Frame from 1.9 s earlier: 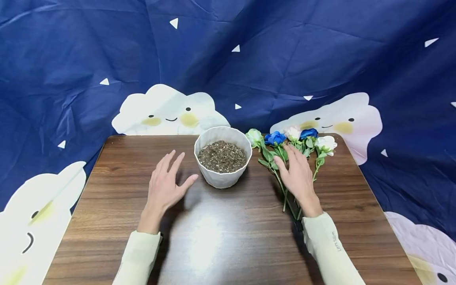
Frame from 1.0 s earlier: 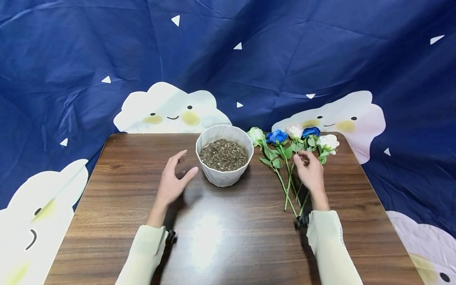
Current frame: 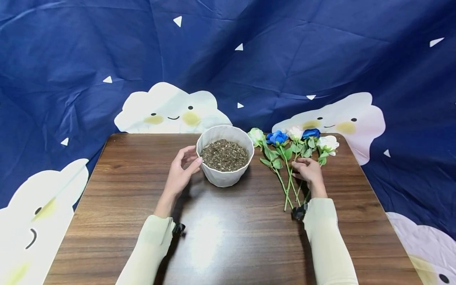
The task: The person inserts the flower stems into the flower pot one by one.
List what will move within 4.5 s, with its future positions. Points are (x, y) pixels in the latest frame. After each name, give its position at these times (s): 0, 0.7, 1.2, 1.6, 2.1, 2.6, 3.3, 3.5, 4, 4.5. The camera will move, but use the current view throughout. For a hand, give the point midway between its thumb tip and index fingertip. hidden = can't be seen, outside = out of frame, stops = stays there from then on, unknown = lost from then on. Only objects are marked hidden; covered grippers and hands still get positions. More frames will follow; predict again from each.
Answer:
pale pink rose: (295, 158) (295, 157) (294, 155) (294, 151) (298, 144) (297, 138) (295, 126) (296, 121) (294, 110) (283, 104)
right hand: (300, 161) (301, 161) (299, 157) (298, 154) (301, 149) (301, 140) (299, 130) (301, 125) (298, 115) (284, 114)

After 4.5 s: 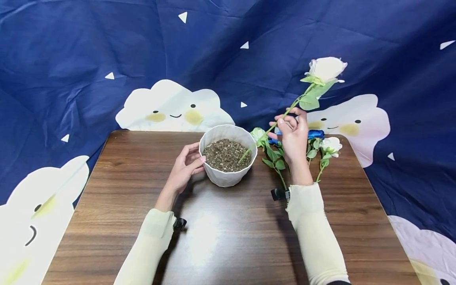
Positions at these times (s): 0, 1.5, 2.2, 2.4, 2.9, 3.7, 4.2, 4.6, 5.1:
pale pink rose: (293, 106) (261, 105) (252, 104) (251, 105) (247, 109) (244, 112) (248, 111) (254, 109) (254, 109)
right hand: (289, 115) (260, 112) (252, 112) (250, 113) (247, 117) (244, 122) (248, 121) (259, 119) (271, 122)

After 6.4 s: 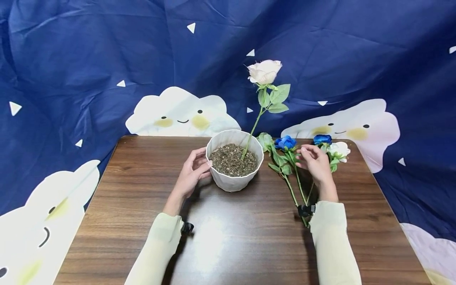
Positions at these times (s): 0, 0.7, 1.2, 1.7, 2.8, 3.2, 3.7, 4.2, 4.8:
blue rose: (296, 169) (296, 169) (296, 169) (294, 169) (302, 156) (304, 152) (305, 147) (307, 140) (309, 132)
right hand: (305, 148) (307, 159) (303, 165) (298, 172) (308, 158) (309, 154) (310, 151) (312, 145) (314, 135)

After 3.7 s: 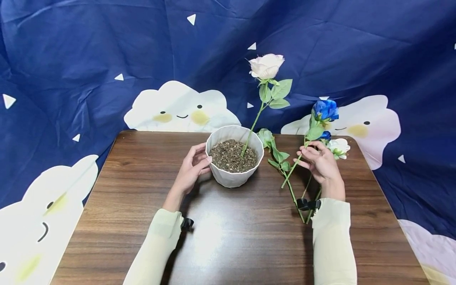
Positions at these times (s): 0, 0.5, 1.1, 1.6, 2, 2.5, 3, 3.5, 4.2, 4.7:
blue rose: (307, 143) (310, 137) (313, 128) (310, 120) (302, 115) (291, 111) (276, 111) (262, 111) (249, 114) (241, 117)
right hand: (310, 148) (313, 142) (315, 132) (313, 123) (307, 116) (297, 111) (278, 109) (264, 110) (251, 114) (244, 121)

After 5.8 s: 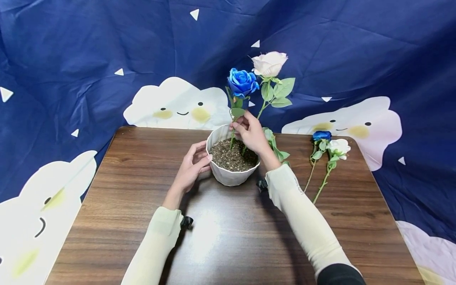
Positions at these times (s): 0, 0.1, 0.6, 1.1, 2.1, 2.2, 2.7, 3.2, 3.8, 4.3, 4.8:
blue rose: (236, 120) (234, 120) (231, 122) (231, 122) (226, 114) stops
green-white rose: (279, 156) (279, 156) (279, 156) (279, 156) (279, 156) (279, 156) (279, 156) (279, 156) (279, 156) (292, 168) (296, 163)
right hand: (240, 124) (239, 124) (236, 125) (236, 127) (268, 122) (273, 124) (290, 136) (300, 152) (295, 167) (291, 172) (289, 171)

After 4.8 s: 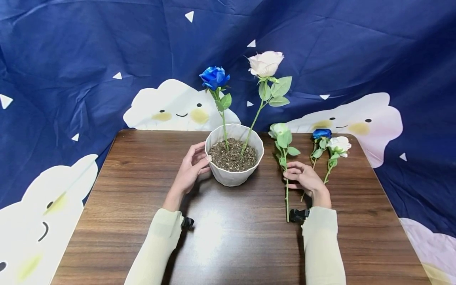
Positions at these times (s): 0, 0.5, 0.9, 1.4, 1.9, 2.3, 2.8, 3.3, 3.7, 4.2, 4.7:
green-white rose: (286, 163) (289, 156) (294, 147) (304, 140) (309, 130) (306, 119) (303, 107) (292, 102) (282, 99) (263, 99) (247, 101)
right hand: (289, 170) (292, 161) (297, 152) (303, 147) (308, 136) (307, 126) (302, 114) (288, 114) (277, 114) (262, 116) (252, 117)

